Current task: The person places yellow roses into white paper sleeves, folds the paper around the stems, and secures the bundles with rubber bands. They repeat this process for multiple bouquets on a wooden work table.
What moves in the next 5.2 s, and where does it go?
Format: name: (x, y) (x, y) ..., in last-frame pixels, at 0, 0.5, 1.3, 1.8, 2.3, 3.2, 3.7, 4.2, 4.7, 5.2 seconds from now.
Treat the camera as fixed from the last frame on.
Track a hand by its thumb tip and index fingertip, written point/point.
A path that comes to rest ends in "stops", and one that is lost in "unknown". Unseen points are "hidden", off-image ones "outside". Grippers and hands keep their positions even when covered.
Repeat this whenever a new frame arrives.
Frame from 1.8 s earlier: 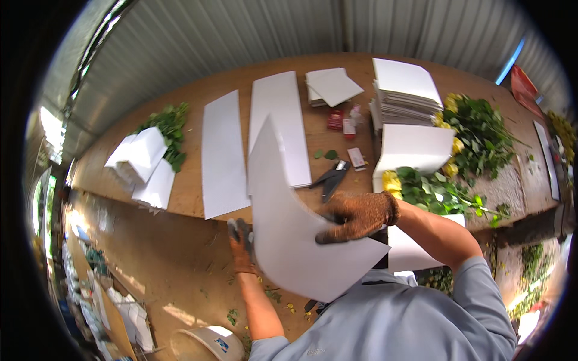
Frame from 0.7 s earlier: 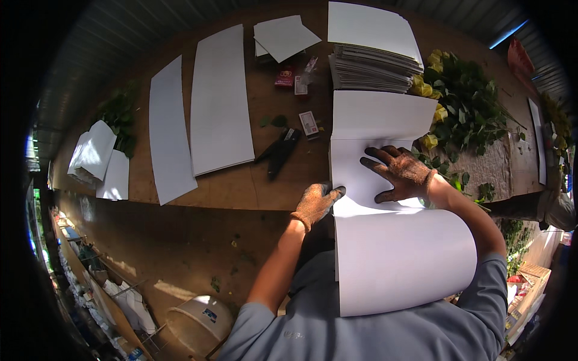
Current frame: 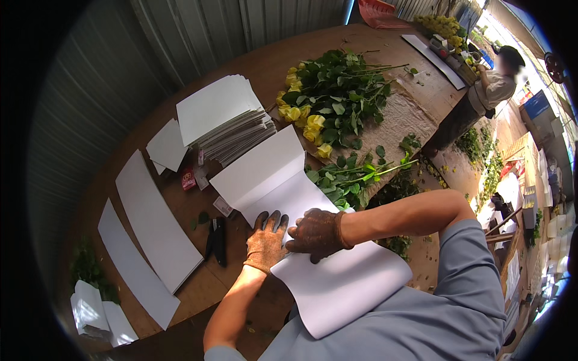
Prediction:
long white corrugated paper strip: (330, 266) (300, 212) (303, 217) (307, 242) (297, 212) (294, 208) (291, 217) (289, 208) (311, 240) (311, 240)
yellow rose: hidden hidden (317, 140) (298, 244) (291, 243) (291, 243) (291, 243) hidden hidden hidden
yellow rose: hidden hidden hidden hidden hidden (300, 119) (289, 161) (292, 236) (291, 241) (291, 241)
yellow rose: hidden hidden hidden hidden hidden hidden (294, 112) (294, 112) (304, 113) (276, 200)
left hand: (287, 247)/(285, 219) (283, 255)/(279, 227) (298, 250)/(289, 221) (293, 241)/(287, 231) (299, 251)/(292, 242) (299, 252)/(292, 240) (300, 247)/(288, 228) (300, 248)/(290, 227) (291, 241)/(283, 235) (295, 234)/(267, 211)
right hand: (311, 260)/(300, 246) (309, 255)/(300, 238) (342, 142)/(336, 137) (318, 238)/(309, 237) (322, 113)/(316, 109) (315, 131)/(306, 127) (327, 153)/(306, 146) (316, 229)/(299, 228) (329, 122)/(320, 113) (308, 194)/(294, 187)

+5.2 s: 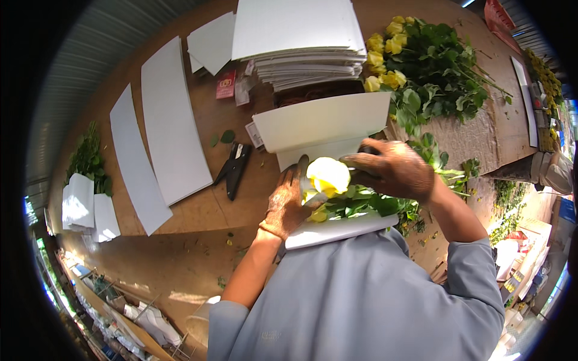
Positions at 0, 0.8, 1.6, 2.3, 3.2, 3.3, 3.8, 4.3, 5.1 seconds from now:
long white corrugated paper strip: (341, 229) (341, 229) (341, 229) (341, 229) (341, 229) (341, 229) (341, 229) (349, 223) (345, 132)
yellow rose: (328, 177) (316, 208) (316, 208) (316, 208) (316, 208) (316, 208) (316, 208) (316, 208) hidden
yellow rose: (373, 84) (371, 84) (309, 170) (309, 175) (309, 175) (309, 175) (309, 175) (309, 175) hidden
yellow rose: hidden (393, 80) (393, 80) (406, 86) (300, 159) (303, 155) (299, 156) (303, 149) hidden
left hand: (322, 200)/(305, 161) (311, 195)/(309, 181) (319, 188)/(300, 158) (309, 191)/(296, 168) (317, 187)/(307, 171) (317, 188)/(308, 169) (311, 187)/(298, 157) (318, 179)/(303, 150) (306, 171)/(298, 152)
right hand: (363, 177)/(352, 162) (386, 113)/(384, 105) (340, 172)/(325, 167) (422, 98)/(417, 79) (332, 163)/(318, 152) (331, 158)/(317, 148) (326, 172)/(317, 154) (394, 219)/(390, 214) (359, 198)/(351, 153)

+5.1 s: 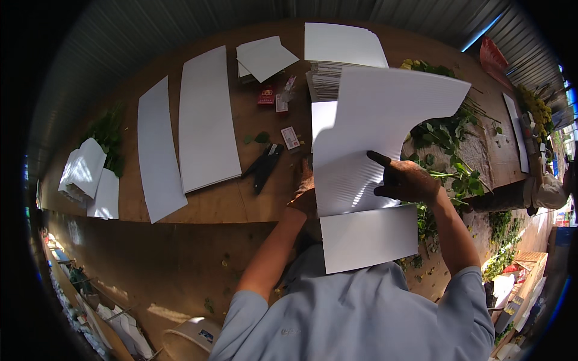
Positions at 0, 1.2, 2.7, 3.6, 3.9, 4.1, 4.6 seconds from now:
long white corrugated paper strip: (370, 135) (348, 153) (353, 133) (353, 120) (359, 115) (358, 115) (358, 105)
yellow rose: hidden (402, 103) (331, 211) hidden hidden hidden hidden
yellow rose: hidden hidden (404, 123) (345, 193) (346, 203) stops
yellow rose: hidden hidden (400, 111) (403, 110) (404, 110) (405, 109) (344, 177)
left hand: (328, 177)/(323, 160) (333, 216)/(343, 184) (337, 219)/(331, 205) (343, 218)/(344, 185) (346, 216)/(346, 188) (347, 203)/(344, 188) (344, 198)/(335, 162)
right hand: (379, 192)/(372, 155) (411, 122)/(407, 116) (410, 128)/(408, 118) (364, 200)/(360, 194) (413, 134)/(408, 131) (417, 125)/(413, 121) (369, 181)/(360, 174)

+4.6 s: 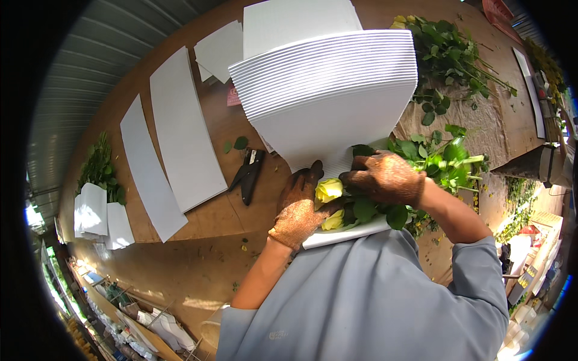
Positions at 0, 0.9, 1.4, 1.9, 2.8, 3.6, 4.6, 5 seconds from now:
long white corrugated paper strip: (327, 117) (327, 117) (327, 117) (327, 117) (327, 117) (327, 117) (342, 182) (339, 194)
yellow rose: (329, 190) (331, 208) (331, 208) (331, 208) (331, 208) (331, 208) hidden hidden
yellow rose: hidden (405, 58) (320, 171) (320, 181) (320, 181) (320, 181) hidden hidden
yellow rose: hidden hidden hidden hidden (494, 43) (310, 161) hidden hidden
left hand: (334, 207)/(320, 168) (324, 197)/(323, 179) (327, 196)/(309, 169) (325, 194)/(314, 171) (326, 193)/(316, 170) (328, 192)/(317, 171) (320, 184)/(308, 161) (288, 190)/(283, 178)
right hand: (359, 189)/(349, 181) (418, 77)/(414, 70) (363, 173)/(345, 164) (391, 155)/(378, 148) (500, 54)/(498, 42) (345, 163)/(325, 153) (403, 204)/(369, 168) (349, 213)/(329, 172)

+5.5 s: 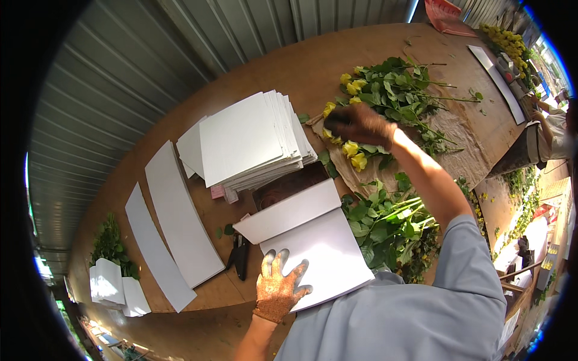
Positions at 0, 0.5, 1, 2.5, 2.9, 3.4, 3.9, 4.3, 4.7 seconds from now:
long white corrugated paper strip: (318, 257) (317, 259) (304, 253) stops
yellow rose: (331, 110) (352, 91) (304, 291) stops
yellow rose: hidden hidden hidden (387, 163) (356, 223) (305, 274) hidden hidden hidden
yellow rose: hidden hidden hidden (349, 166) (349, 166) (349, 166) (362, 158) (335, 229) (379, 155)
left hand: (309, 290)/(305, 264) (313, 288)/(306, 264) (303, 277)/(304, 261) (316, 291)/(310, 278) (317, 290)/(310, 277) (313, 290)/(303, 260) (311, 290)/(308, 268) (309, 282)/(308, 267) (312, 282)/(308, 267)
right hand: (336, 128)/(337, 129) (386, 110)/(375, 100) (345, 273)/(330, 275) (391, 160)/(372, 149) (370, 211)/(346, 203) (333, 275)/(318, 269) (373, 155)/(374, 150) (354, 219)/(344, 208) (406, 153)/(401, 147)

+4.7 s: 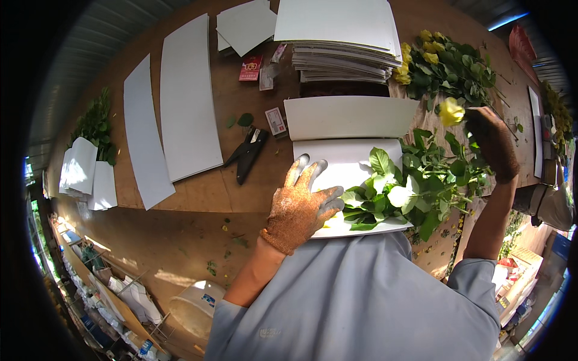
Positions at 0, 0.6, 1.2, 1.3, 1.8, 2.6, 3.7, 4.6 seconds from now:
yellow rose: (451, 112) hidden (331, 183) (327, 192) hidden hidden hidden hidden
yellow rose: hidden hidden hidden hidden (436, 62) (432, 64) (330, 165) (330, 165)
left hand: (334, 209)/(338, 190) (328, 205)/(332, 197) (331, 205)/(324, 161) (328, 208)/(330, 172) (325, 212)/(326, 183) (329, 206)/(330, 182) (324, 211)/(328, 182) (330, 208)/(333, 178)

